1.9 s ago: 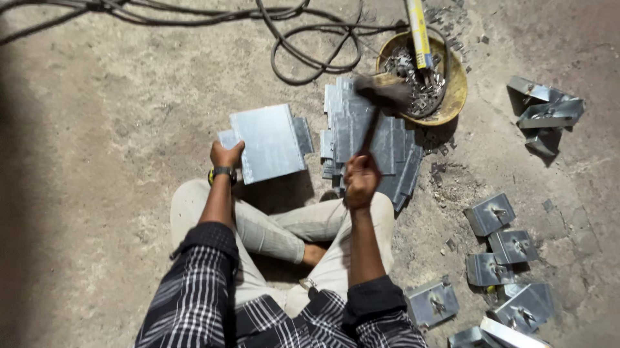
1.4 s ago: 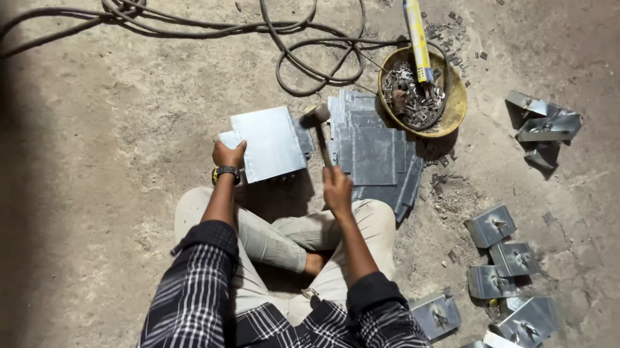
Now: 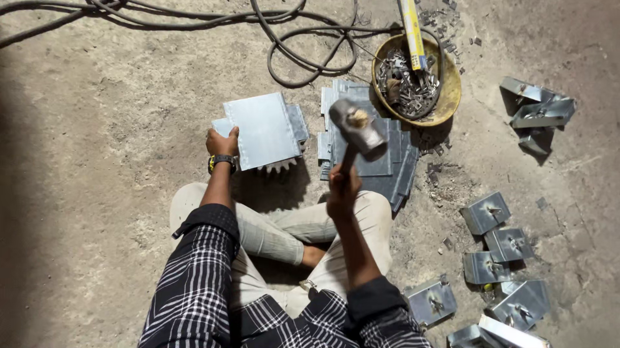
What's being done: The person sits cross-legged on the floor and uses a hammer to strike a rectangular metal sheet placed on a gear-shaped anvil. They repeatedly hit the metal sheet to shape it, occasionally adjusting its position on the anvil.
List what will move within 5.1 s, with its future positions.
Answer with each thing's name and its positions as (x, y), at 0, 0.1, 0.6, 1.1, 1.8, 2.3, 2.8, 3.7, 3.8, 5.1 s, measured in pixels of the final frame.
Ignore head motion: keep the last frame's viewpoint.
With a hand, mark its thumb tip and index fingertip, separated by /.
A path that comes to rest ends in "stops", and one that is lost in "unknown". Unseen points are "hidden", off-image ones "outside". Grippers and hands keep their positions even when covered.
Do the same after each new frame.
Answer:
wooden-handled hammer: (354, 145) (323, 151) (310, 158) (309, 151) (309, 126) (304, 142) (304, 144) (341, 127) (309, 134) (329, 129)
tabbed rectangular metal sheet: (262, 131) (261, 131) (260, 129) (267, 138) (270, 159) (267, 154) (268, 152) (266, 143) (264, 141) (262, 137)
left hand: (237, 129)/(218, 133) (237, 128)/(218, 132) (237, 126)/(217, 129) (243, 131)/(221, 131) (243, 151)/(223, 153) (242, 149)/(223, 152) (242, 145)/(224, 150) (239, 137)/(222, 143) (239, 135)/(221, 140) (237, 132)/(219, 136)
right hand: (339, 177)/(335, 178) (322, 176)/(319, 168) (316, 181)/(320, 177) (324, 181)/(321, 189) (316, 153)/(316, 149) (316, 162)/(316, 154) (317, 164)/(318, 158) (334, 167)/(336, 156) (318, 163)/(319, 154) (335, 175)/(335, 165)

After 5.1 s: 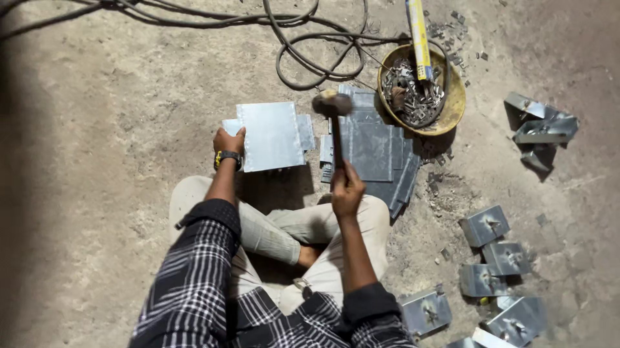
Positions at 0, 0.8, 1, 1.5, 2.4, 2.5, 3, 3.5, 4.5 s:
wooden-handled hammer: (335, 128) (319, 141) (337, 132) (313, 149) (312, 142) (318, 138) (304, 144) (313, 136) (320, 142)
tabbed rectangular metal sheet: (269, 136) (268, 138) (270, 144) (269, 143) (271, 145) (271, 149) (265, 147) (256, 149) (258, 148)
left hand: (246, 131)/(228, 135) (244, 131)/(227, 135) (244, 137)/(228, 141) (245, 138)/(229, 143) (245, 141)/(229, 144) (245, 142)/(228, 145) (240, 142)/(222, 147) (228, 143)/(210, 146) (231, 140)/(213, 145)
right hand: (341, 174)/(341, 163) (329, 172)/(330, 164) (338, 171)/(337, 162) (326, 174)/(328, 166) (324, 170)/(323, 163) (328, 167)/(328, 162) (322, 171)/(322, 165) (322, 161)/(324, 152) (327, 173)/(329, 166)

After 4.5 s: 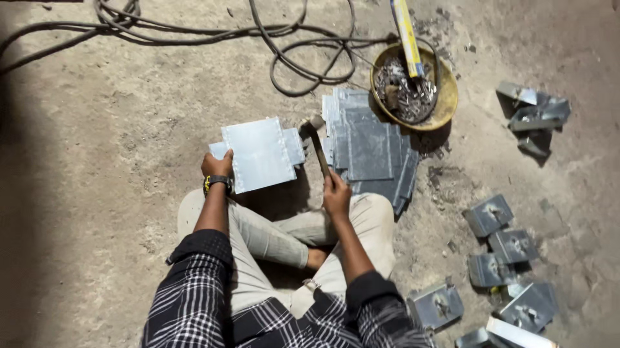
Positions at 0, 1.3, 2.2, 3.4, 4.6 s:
wooden-handled hammer: (318, 146) (317, 147) (350, 149) (304, 150) (311, 149)
tabbed rectangular metal sheet: (258, 155) (266, 151) (256, 135) (260, 137) (252, 148)
left hand: (231, 147)/(214, 153) (242, 151)/(226, 155) (301, 141)/(297, 140) (245, 141)/(216, 146) (234, 154)/(205, 156)
right hand: (326, 176)/(327, 170) (325, 181)/(326, 172) (353, 180)/(354, 175) (314, 174)/(317, 165) (321, 179)/(323, 172)

